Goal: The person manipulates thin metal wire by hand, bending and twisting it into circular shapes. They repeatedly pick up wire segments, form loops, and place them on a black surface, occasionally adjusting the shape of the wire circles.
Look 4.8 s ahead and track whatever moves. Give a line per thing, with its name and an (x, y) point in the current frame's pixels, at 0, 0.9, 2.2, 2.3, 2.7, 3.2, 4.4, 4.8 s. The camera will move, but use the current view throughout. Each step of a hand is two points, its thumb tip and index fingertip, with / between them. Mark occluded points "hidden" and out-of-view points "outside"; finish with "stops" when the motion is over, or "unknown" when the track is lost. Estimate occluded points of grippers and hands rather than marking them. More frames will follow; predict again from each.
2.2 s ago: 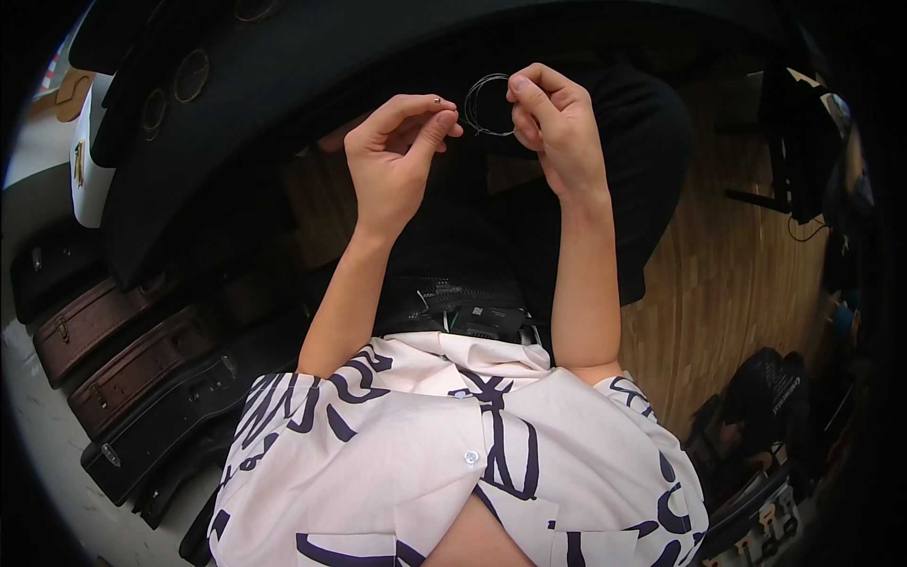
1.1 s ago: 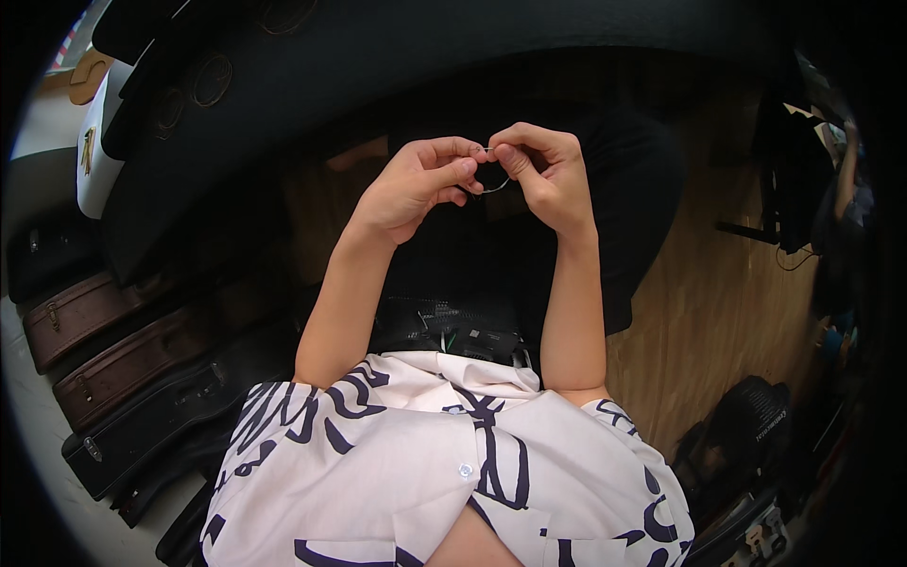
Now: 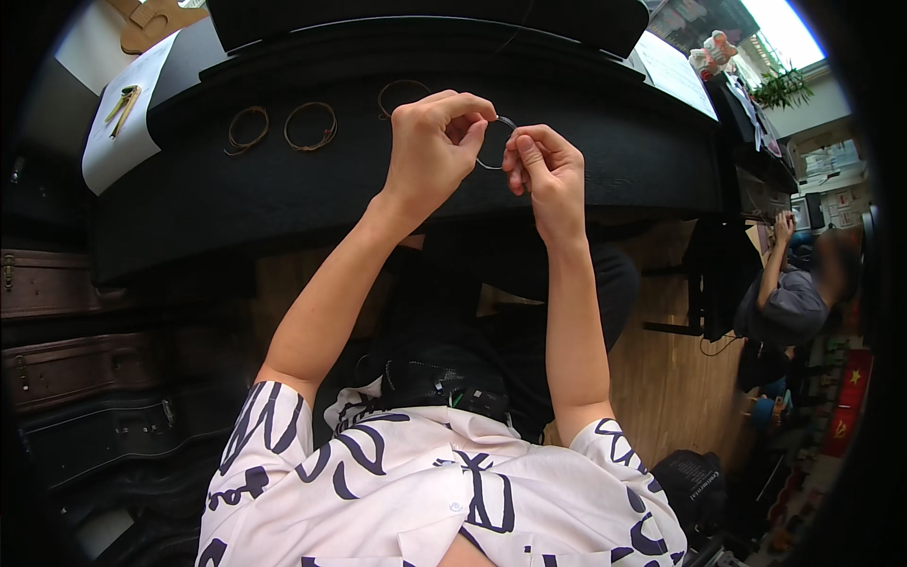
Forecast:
thin silver wire string: (493, 143) (498, 95) stops
thin silver wire string: hidden hidden outside outside (552, 210) (582, 270) (460, 209) (499, 199)
left hand: (480, 122)/(491, 115) (468, 112)/(474, 101) outside outside (551, 441)/(554, 444) unknown
right hand: (518, 134)/(506, 144) (503, 110)/(503, 104) (541, 69)/(531, 64) (544, 70)/(530, 63) (339, 256)/outside (592, 373)/(581, 391) (494, 210)/(532, 233) (527, 203)/(540, 242)

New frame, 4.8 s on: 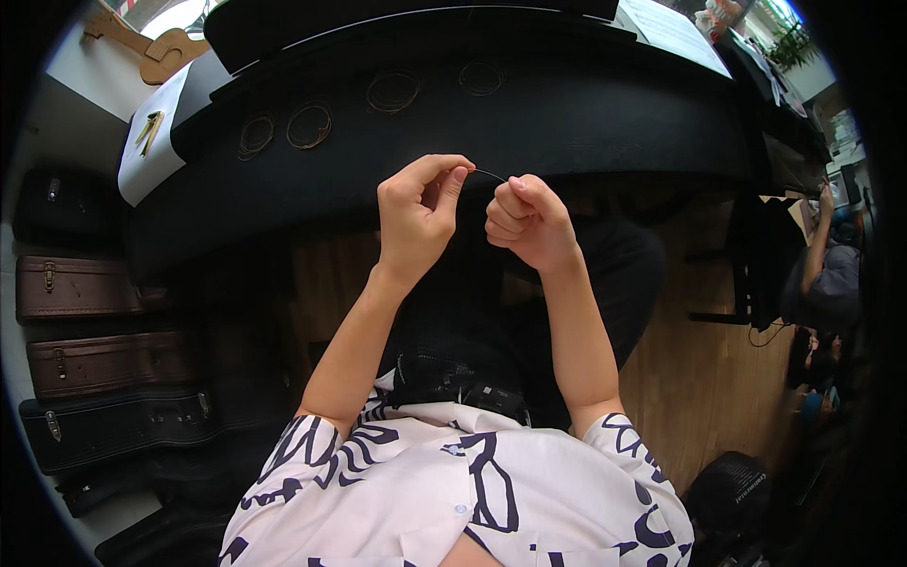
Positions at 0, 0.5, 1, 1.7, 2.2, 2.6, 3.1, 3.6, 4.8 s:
thin silver wire string: (489, 174) (524, 206) (535, 197) (540, 201) (575, 190) (582, 202) (579, 187) (586, 192) (538, 195)
left hand: (460, 169)/(467, 167) (506, 224)/(506, 224) (521, 184)/(523, 182) (519, 240)/(523, 240) (550, 182)/(552, 180) (549, 243)/(549, 244) (559, 164)/(558, 169) (549, 213)/(550, 208) (541, 172)/(540, 187)
right hand: (515, 174)/(539, 215) (568, 163)/(534, 183) (562, 214)/(543, 253) (530, 192)/(511, 196) (610, 208)/(568, 245) (576, 179)/(550, 166) (620, 199)/(586, 246) (602, 172)/(558, 154) (553, 188)/(545, 190)

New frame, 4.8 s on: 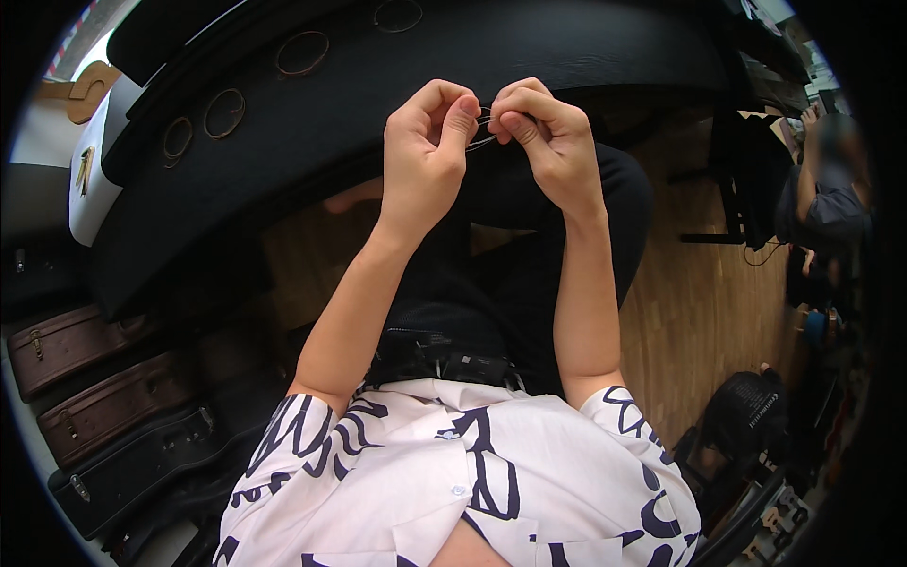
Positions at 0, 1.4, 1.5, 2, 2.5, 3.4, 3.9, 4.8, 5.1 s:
thin silver wire string: (482, 125) (491, 106) (489, 103) (487, 102) (486, 97) (486, 100) (487, 98) (469, 122) (471, 137)
left hand: (479, 98)/(483, 115) (489, 146)/(494, 128) (491, 144)/(495, 128) (486, 139)/(491, 112) (480, 123)/(450, 88) (500, 139)/(500, 131) (486, 120)/(489, 139) (473, 131)/(460, 129) (468, 132)/(470, 127)
right hand: (499, 113)/(490, 118) (527, 96)/(511, 98) (524, 95)/(510, 95) (513, 101)/(503, 101) (520, 98)/(511, 93) (525, 103)/(512, 106) (524, 104)/(511, 105) (495, 120)/(488, 123) (490, 130)/(483, 129)

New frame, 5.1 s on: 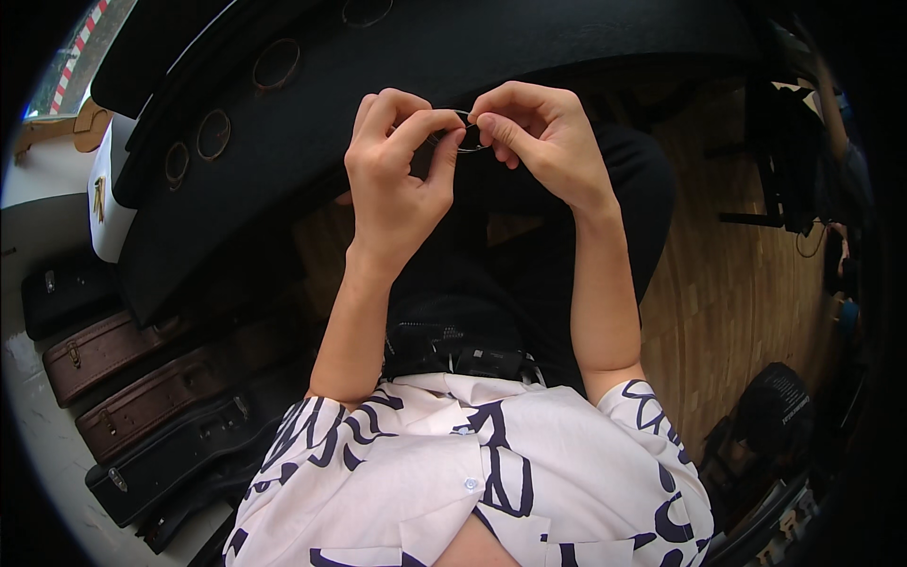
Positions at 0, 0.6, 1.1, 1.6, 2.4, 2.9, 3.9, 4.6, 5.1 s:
thin silver wire string: (459, 130) (471, 169) (473, 168) outside outside outside outside (475, 30) (475, 30)
thin silver wire string: hidden hidden hidden outside outside outside hidden (793, 317) (784, 271)
left hand: (455, 126)/(455, 121) (470, 145)/(470, 150) (470, 148)/(472, 150) outside (475, 22)/outside (471, 21)/(471, 0) (451, 18)/outside (763, 251)/(794, 248) (706, 188)/(699, 179)
right hand: (482, 120)/(474, 120) (486, 149)/(480, 150) (486, 152)/(480, 154) outside outside outside unknown

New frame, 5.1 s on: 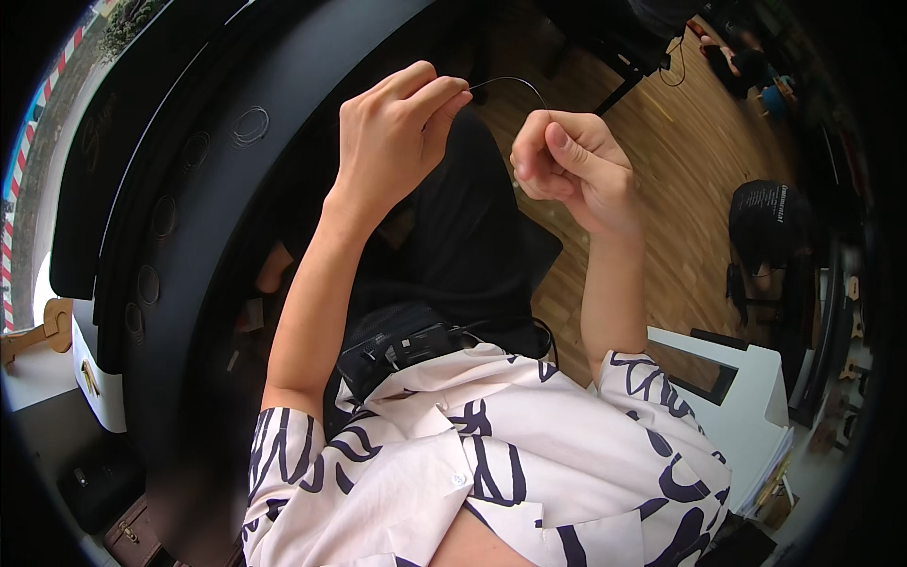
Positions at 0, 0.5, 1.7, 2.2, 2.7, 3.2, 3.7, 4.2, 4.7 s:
thin silver wire string: (251, 125) (251, 125) (240, 89) (231, 96) (223, 97) stops
thin silver wire string: (510, 79) (400, 135) (407, 147) (407, 144) (373, 115) (236, 191) (202, 329) (216, 346) (230, 276)
left hand: (465, 94)/(457, 93) (416, 168)/(416, 154) (249, 101)/(246, 95) (246, 99)/(231, 91) (365, 138)/(374, 105) (290, 225)/(292, 212) (248, 317)/(241, 319) (243, 312)/(236, 310) (285, 277)/(286, 270)
right hand: (555, 115)/(524, 159) (453, 93)/(448, 143) (489, 136)/(504, 176) (491, 132)/(508, 174) (441, 116)/(438, 162) (251, 180)/(258, 204) (238, 295)/(267, 291) (259, 306)/(308, 306) (250, 271)/(256, 302)

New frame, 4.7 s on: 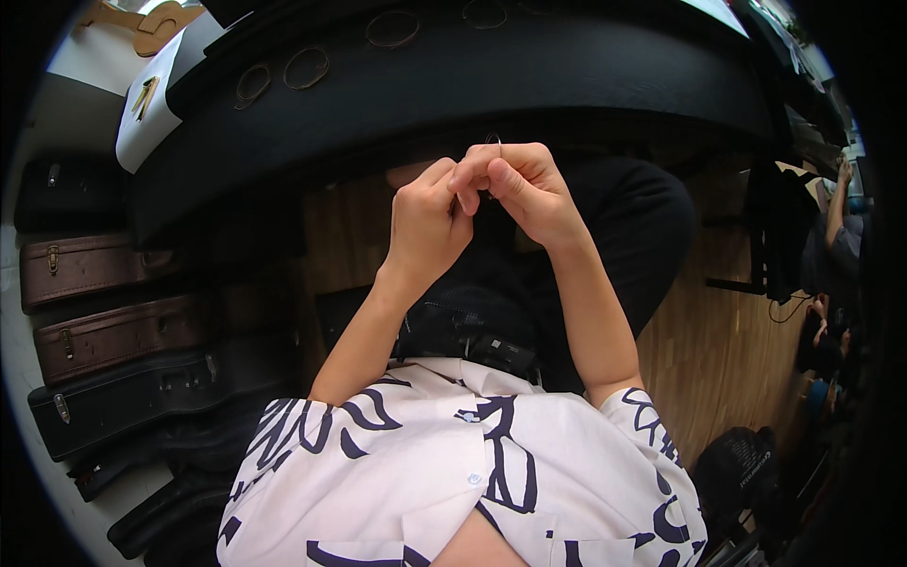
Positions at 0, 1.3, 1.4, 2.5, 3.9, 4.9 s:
thin silver wire string: (495, 150) (498, 194) (499, 191) (612, 137) (551, 312) hidden
left hand: (466, 186)/(475, 182) (476, 221)/(510, 212) (476, 217)/(512, 209) (431, 165)/(454, 142) (522, 290)/(515, 285) (526, 485)/(526, 488)
right hand: (493, 162)/(455, 187) (494, 261)/(499, 266) (497, 260)/(501, 265) (649, 147)/(643, 191) (546, 328)/(545, 355) (428, 457)/(424, 449)

